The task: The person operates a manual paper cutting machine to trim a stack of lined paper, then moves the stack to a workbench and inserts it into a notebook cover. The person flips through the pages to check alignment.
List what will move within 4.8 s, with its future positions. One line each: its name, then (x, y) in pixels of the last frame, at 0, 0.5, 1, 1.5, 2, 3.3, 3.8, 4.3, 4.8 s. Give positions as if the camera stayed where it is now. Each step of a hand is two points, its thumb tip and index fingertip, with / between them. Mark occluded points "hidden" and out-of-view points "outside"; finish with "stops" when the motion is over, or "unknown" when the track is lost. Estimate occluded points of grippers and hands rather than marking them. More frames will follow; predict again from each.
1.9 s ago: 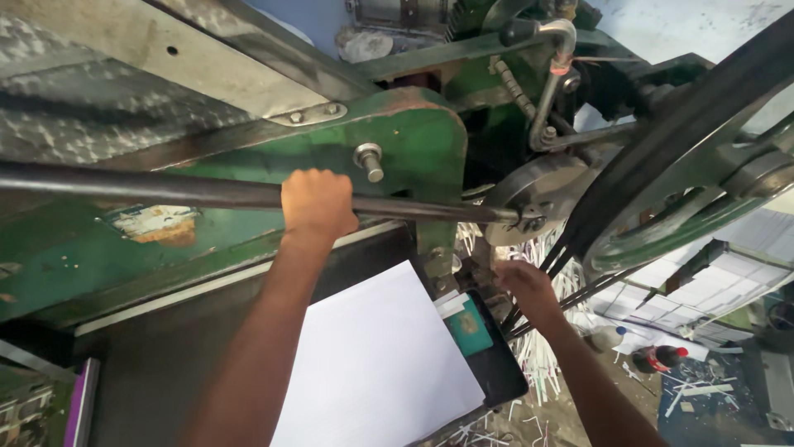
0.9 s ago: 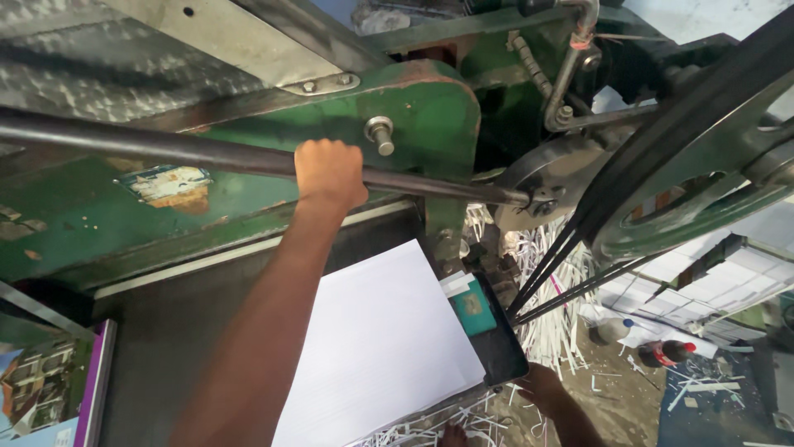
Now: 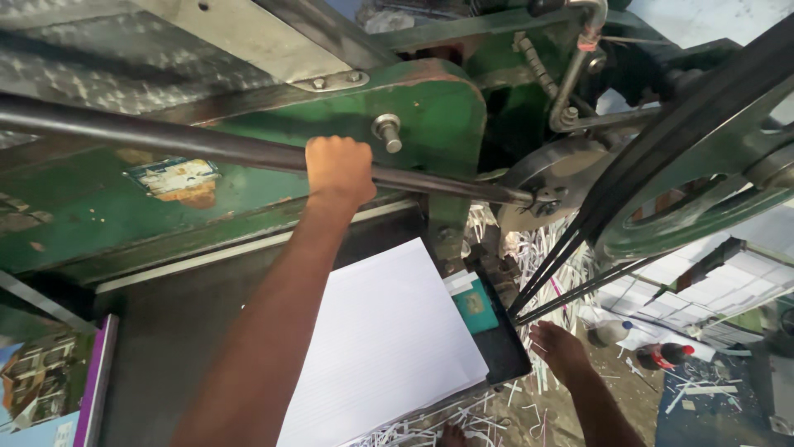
right hand: (543, 313)/(523, 306) (502, 340)/(493, 333) (523, 346)/(498, 336) (504, 347)/(487, 337) (465, 359)/(463, 352) (466, 372)/(466, 359) (461, 374)/(475, 369) (497, 362)/(480, 360) (529, 299)/(531, 305)

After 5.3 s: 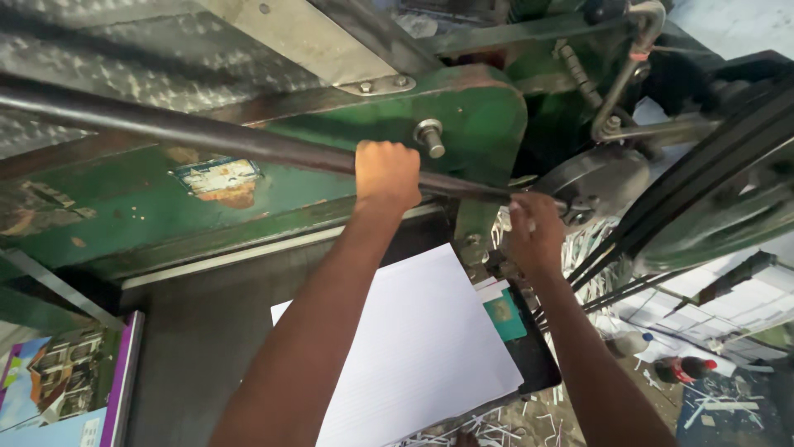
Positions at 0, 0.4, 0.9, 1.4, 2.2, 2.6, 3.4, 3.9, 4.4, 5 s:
left hand: (404, 188)/(403, 181) (403, 185)/(404, 179) (404, 187)/(404, 180) (404, 188)/(405, 180) (414, 185)/(412, 179) (409, 179)/(412, 176) (411, 171)/(413, 167) (409, 173)/(411, 172) (410, 174)/(411, 171) (438, 178)/(411, 152)
right hand: (514, 206)/(516, 199) (494, 180)/(496, 181) (490, 175)/(492, 186) (494, 175)/(495, 185) (500, 176)/(502, 188) (503, 174)/(503, 186) (505, 166)/(502, 179) stops

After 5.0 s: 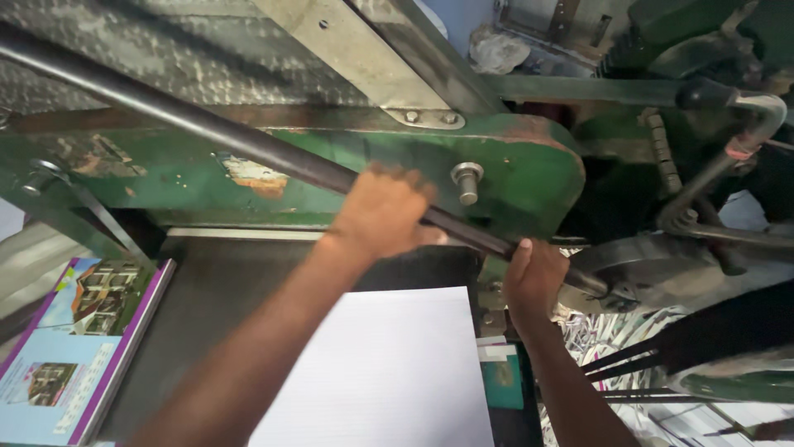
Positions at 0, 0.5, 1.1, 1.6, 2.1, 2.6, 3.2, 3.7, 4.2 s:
left hand: (439, 238)/(420, 202) (328, 157)/(293, 145) (268, 130)/(234, 128) (267, 121)/(236, 121) (263, 120)/(232, 119) (258, 120)/(230, 115) (257, 122)/(228, 112) (257, 120)/(230, 115) (257, 122)/(227, 120)
right hand: (524, 245)/(520, 250) (524, 245)/(518, 254) (524, 246)/(519, 256) (497, 234)/(500, 242) (363, 193)/(376, 189) (292, 146)/(313, 160) (287, 150)/(313, 168) (329, 197)/(369, 195) (359, 209)/(376, 183)

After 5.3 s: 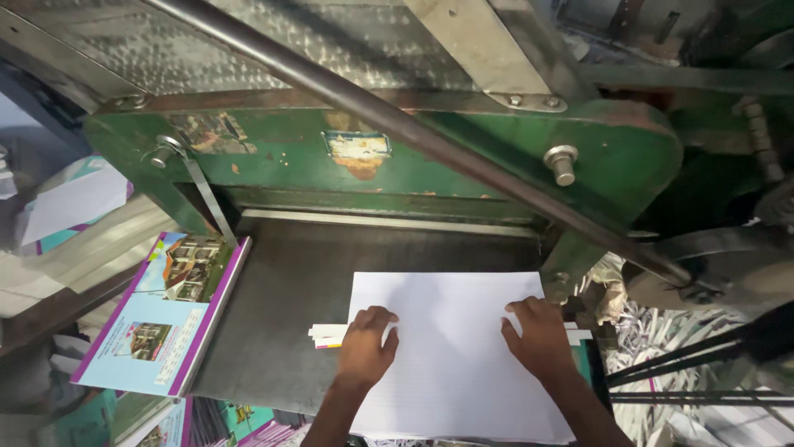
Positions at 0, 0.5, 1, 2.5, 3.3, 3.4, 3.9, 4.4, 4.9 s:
left hand: (392, 332)/(395, 321) (394, 359)/(393, 341) (395, 362)/(394, 341) (395, 364)/(390, 346) (395, 363)/(390, 347) (395, 363)/(390, 347) (394, 364)/(390, 347) (376, 337)/(371, 325) (376, 325)/(349, 306)
right hand: (504, 322)/(509, 309) (511, 337)/(519, 326) (517, 333)/(520, 328) (529, 331)/(554, 321) stops

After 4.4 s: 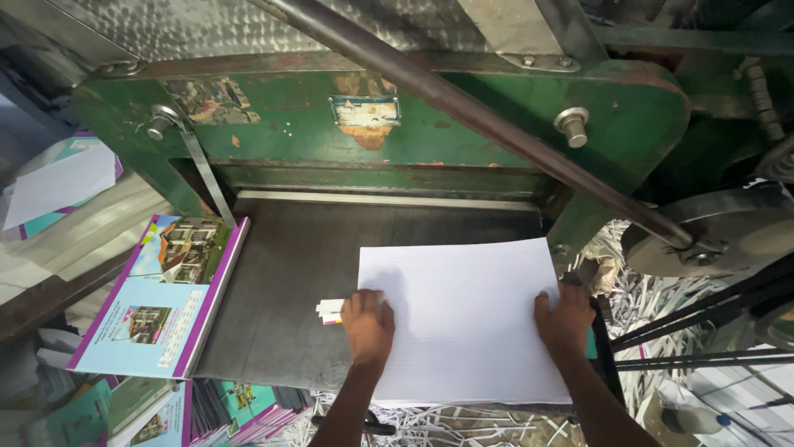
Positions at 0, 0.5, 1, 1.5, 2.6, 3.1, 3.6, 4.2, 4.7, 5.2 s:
left hand: (387, 305)/(381, 293) (386, 294)/(358, 277) (385, 289)/(356, 283) (383, 290)/(355, 281) (383, 290)/(354, 284) (381, 291)/(356, 280) (383, 290)/(358, 282) (383, 288)/(362, 252) (393, 274)/(379, 254) (442, 272)/(431, 239)
right hand: (540, 291)/(560, 278) (540, 290)/(560, 280) (540, 289)/(559, 285) (539, 287)/(562, 275) (533, 286)/(564, 270) (533, 284)/(562, 264) (532, 285)/(563, 266) (532, 284)/(563, 269) (533, 290)/(564, 267) (481, 401)/(464, 326)

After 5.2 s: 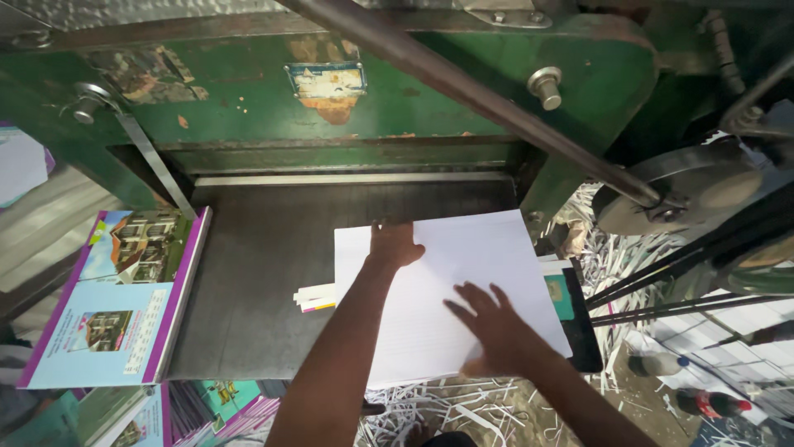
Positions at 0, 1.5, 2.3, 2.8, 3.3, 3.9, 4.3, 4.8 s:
left hand: (422, 247)/(408, 214) (430, 249)/(416, 216) (432, 246)/(414, 209) (402, 237)/(381, 207) (367, 276)/(332, 256) (369, 277)/(325, 263) stops
right hand: (469, 372)/(447, 300) (485, 268)/(498, 240) (495, 265)/(513, 239) (496, 266)/(515, 239) (496, 267)/(516, 239) (496, 266)/(519, 235) (496, 267)/(515, 239) (497, 268)/(516, 240)

